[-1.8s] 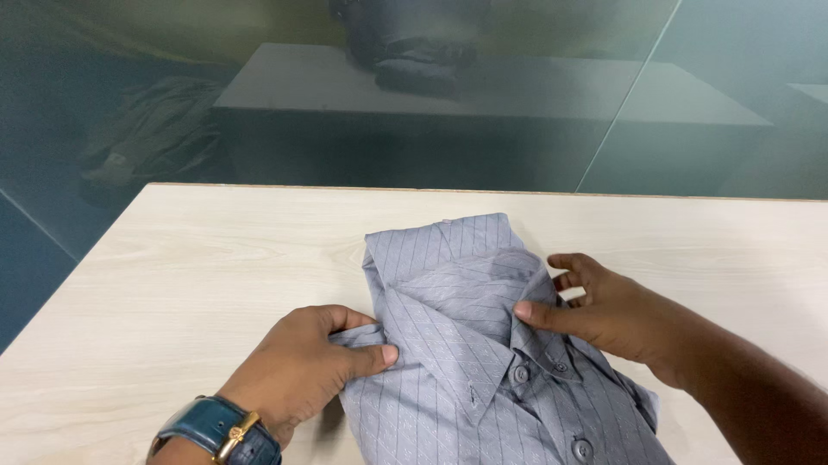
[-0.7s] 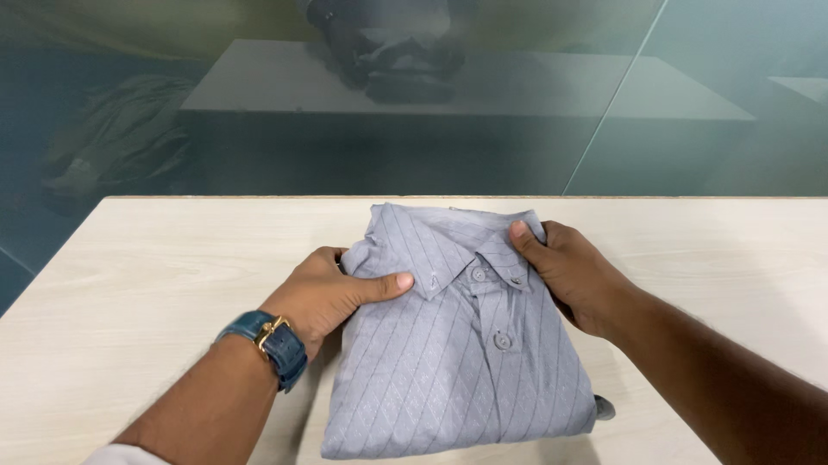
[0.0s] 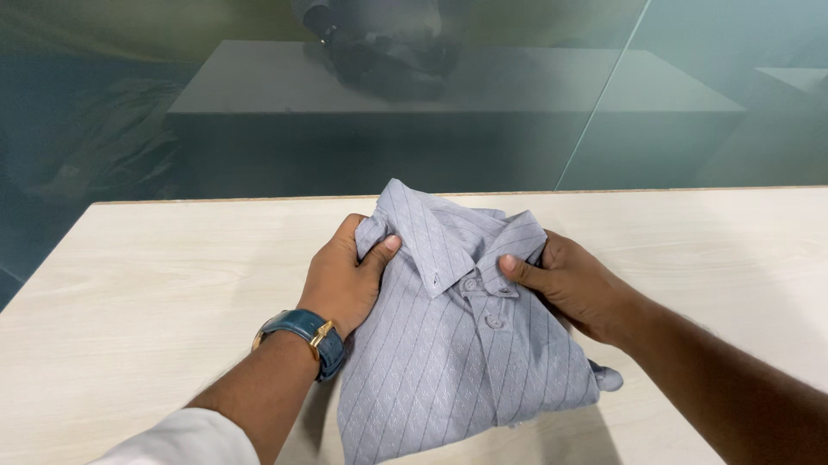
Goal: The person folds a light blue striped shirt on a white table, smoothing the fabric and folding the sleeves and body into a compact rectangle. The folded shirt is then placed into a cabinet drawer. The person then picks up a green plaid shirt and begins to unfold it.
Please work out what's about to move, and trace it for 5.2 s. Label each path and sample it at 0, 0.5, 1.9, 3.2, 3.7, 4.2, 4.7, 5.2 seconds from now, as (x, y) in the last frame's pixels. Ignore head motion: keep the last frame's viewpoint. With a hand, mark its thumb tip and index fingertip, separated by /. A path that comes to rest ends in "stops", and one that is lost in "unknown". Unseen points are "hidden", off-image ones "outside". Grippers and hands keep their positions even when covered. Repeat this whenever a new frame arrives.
light blue striped shirt: (463, 329) (470, 337) (457, 375) (460, 371) (479, 387) (465, 358) (451, 360) (455, 376)
left hand: (397, 239)/(390, 242) (393, 236)/(365, 244) (442, 323)/(396, 356) (476, 340)/(461, 320) (487, 375)/(432, 313) (484, 404)/(421, 308) (483, 401)/(418, 316) (463, 362)/(340, 326)
right hand: (505, 256)/(499, 253) (524, 227)/(509, 239) (468, 347)/(533, 303) (487, 364)/(493, 366) (492, 322)/(485, 287) (492, 299)/(497, 260) (471, 339)/(478, 311) (466, 340)/(474, 307)

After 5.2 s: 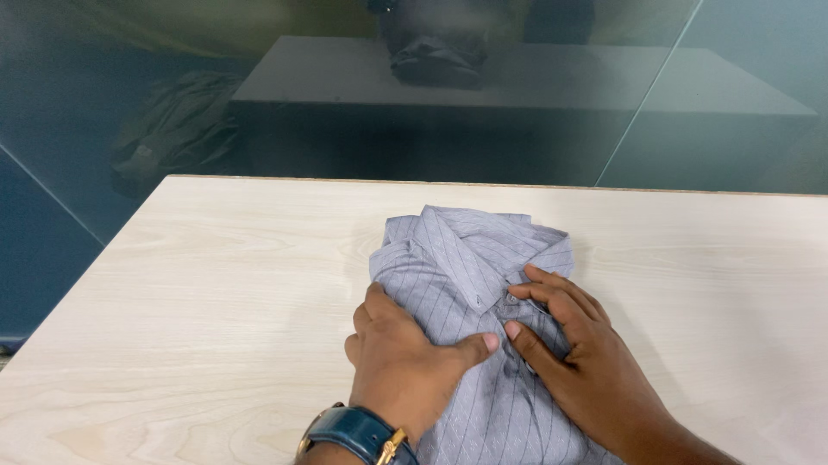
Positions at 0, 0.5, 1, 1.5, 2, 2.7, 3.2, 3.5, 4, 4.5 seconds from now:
light blue striped shirt: (489, 359) (480, 346) (493, 346) (484, 343) (476, 347) (480, 344) stops
left hand: (499, 345)/(378, 303) (470, 317)/(408, 322) (485, 320)/(407, 305) (460, 295)/(405, 316) (453, 299)/(407, 320) (456, 293)/(416, 311) (458, 296)/(411, 310) (457, 297)/(412, 310) (458, 299)/(410, 310) (453, 303)/(415, 305)
right hand: (502, 325)/(511, 294) (499, 322)/(506, 292) (516, 323)/(514, 290) (510, 317)/(519, 291) (511, 324)/(513, 299) (511, 322)/(517, 295) (513, 322)/(519, 295) (513, 323)/(519, 296) (517, 326)/(525, 300) (510, 305)/(524, 289)

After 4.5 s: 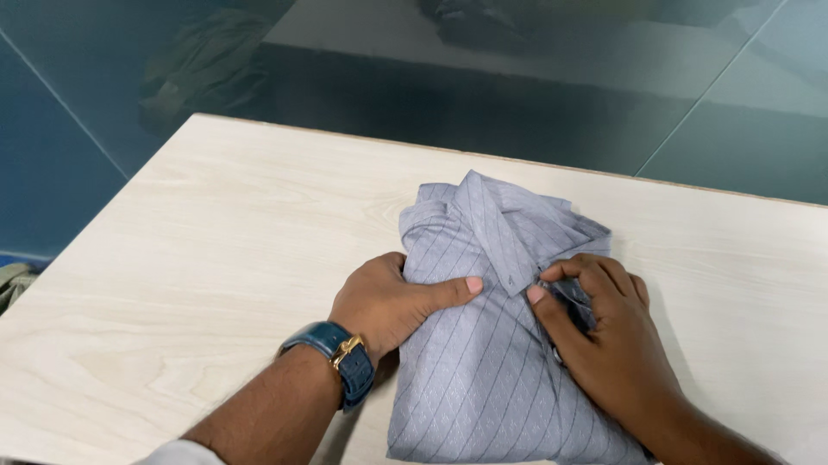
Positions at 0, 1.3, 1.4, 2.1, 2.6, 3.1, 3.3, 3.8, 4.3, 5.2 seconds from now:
light blue striped shirt: (502, 329) (501, 328) (505, 327) (504, 332) (498, 333) (509, 338) (509, 339) (543, 366) (548, 364) (521, 346)
left hand: (479, 287)/(436, 285) (474, 249)/(435, 283) (478, 250)/(440, 277) (476, 265)/(450, 281) (474, 266)/(437, 282) (490, 259)/(433, 285) (491, 257)/(432, 285) (528, 281)/(464, 304) (526, 285)/(494, 312) (483, 253)/(474, 297)
right hand: (535, 297)/(550, 283) (557, 277)/(549, 287) (572, 270)/(561, 282) (576, 270)/(609, 271) (581, 280)/(603, 274) (601, 291)/(605, 282) (610, 297)/(605, 283) (617, 285)/(583, 315) (582, 302)/(601, 262) (560, 299)/(571, 285)

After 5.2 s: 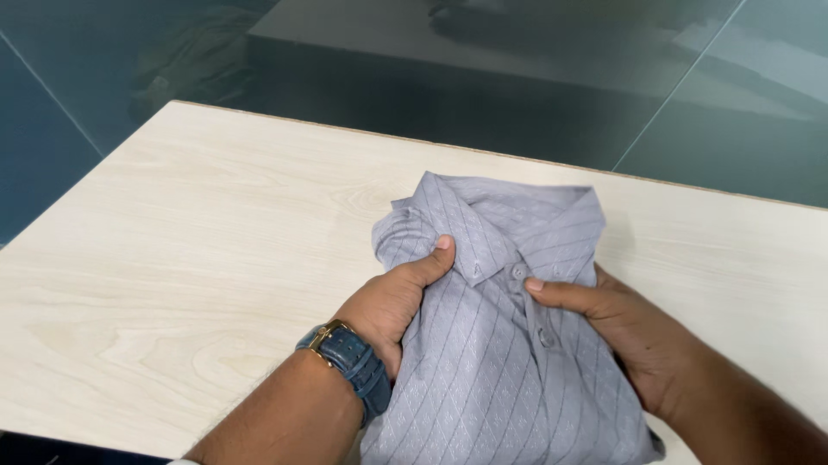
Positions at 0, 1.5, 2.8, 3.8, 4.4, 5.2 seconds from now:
light blue striped shirt: (494, 333) (513, 325) (516, 321) (493, 320) (493, 323) (511, 323)
left hand: (455, 238)/(449, 285) (496, 268)/(422, 285) (502, 249)/(471, 257) (485, 288)/(454, 271) (486, 287)/(456, 269) (494, 286)/(405, 248)
right hand: (533, 286)/(547, 274) (544, 275)/(538, 302) (531, 266)/(575, 245) (533, 272)/(573, 244) (533, 271)/(576, 244) (533, 262)/(554, 243)

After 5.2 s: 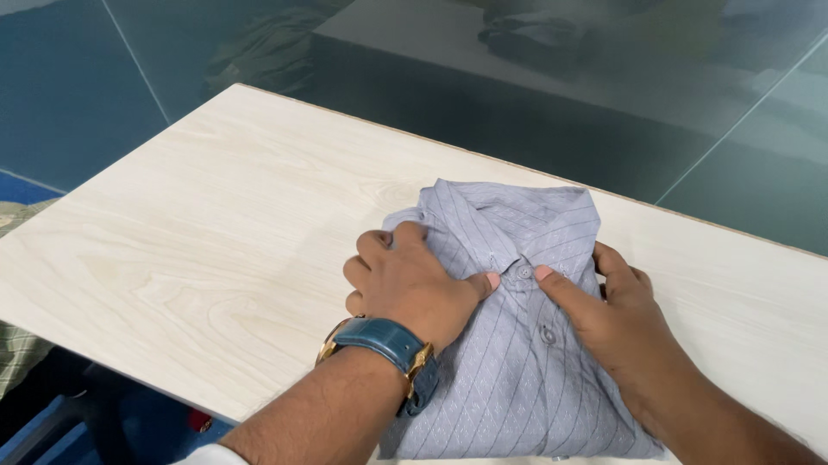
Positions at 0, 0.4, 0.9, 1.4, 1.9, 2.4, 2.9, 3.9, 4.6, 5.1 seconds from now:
light blue striped shirt: (511, 329) (521, 333) (500, 335) (489, 331) (490, 330) (489, 327) (488, 330) (579, 396) outside outside
left hand: (497, 287)/(417, 238) (512, 262)/(436, 259) (486, 274)/(450, 274) (468, 257)/(437, 258) (467, 260)/(434, 272) (470, 254)/(434, 270) (469, 255)/(433, 272) (615, 344)/(545, 330) outside/(713, 464) outside
right hand: (542, 272)/(572, 259) (548, 274)/(613, 273) (535, 281)/(550, 295) (525, 268)/(535, 276) (522, 266)/(532, 281) (522, 263)/(523, 285) (520, 265)/(524, 286) (619, 333)/(612, 340) outside outside

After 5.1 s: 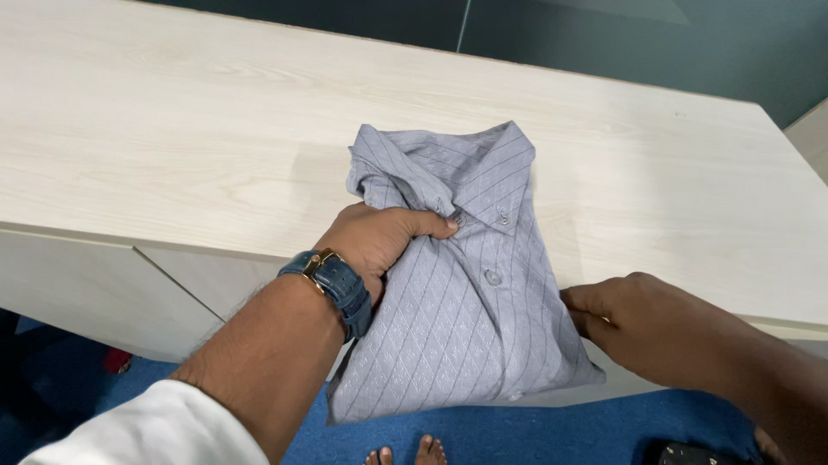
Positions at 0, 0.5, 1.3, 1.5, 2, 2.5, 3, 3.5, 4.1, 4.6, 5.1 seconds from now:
light blue striped shirt: (459, 282) (559, 388) outside outside outside (657, 352) (618, 294) (626, 296) (608, 278) (621, 283) (621, 283)
light wood cabinet door: (634, 385) (701, 379) (723, 459) stops
left hand: (455, 228)/(420, 228) (511, 305)/(468, 287) outside outside (639, 409)/(604, 407) (590, 361)/(558, 366) (603, 364)/(577, 358) (606, 370)/(584, 357) (597, 360)/(580, 346) (591, 363)/(575, 345) (635, 381)/(586, 353)
right hand: (582, 319)/(566, 327) (615, 385)/(593, 370) outside outside (656, 430)/(620, 439) (642, 344)/(623, 347) (609, 302)/(598, 304) (625, 301)/(611, 314) (611, 281)/(590, 283) (594, 285)/(580, 292) (642, 342)/(625, 349)

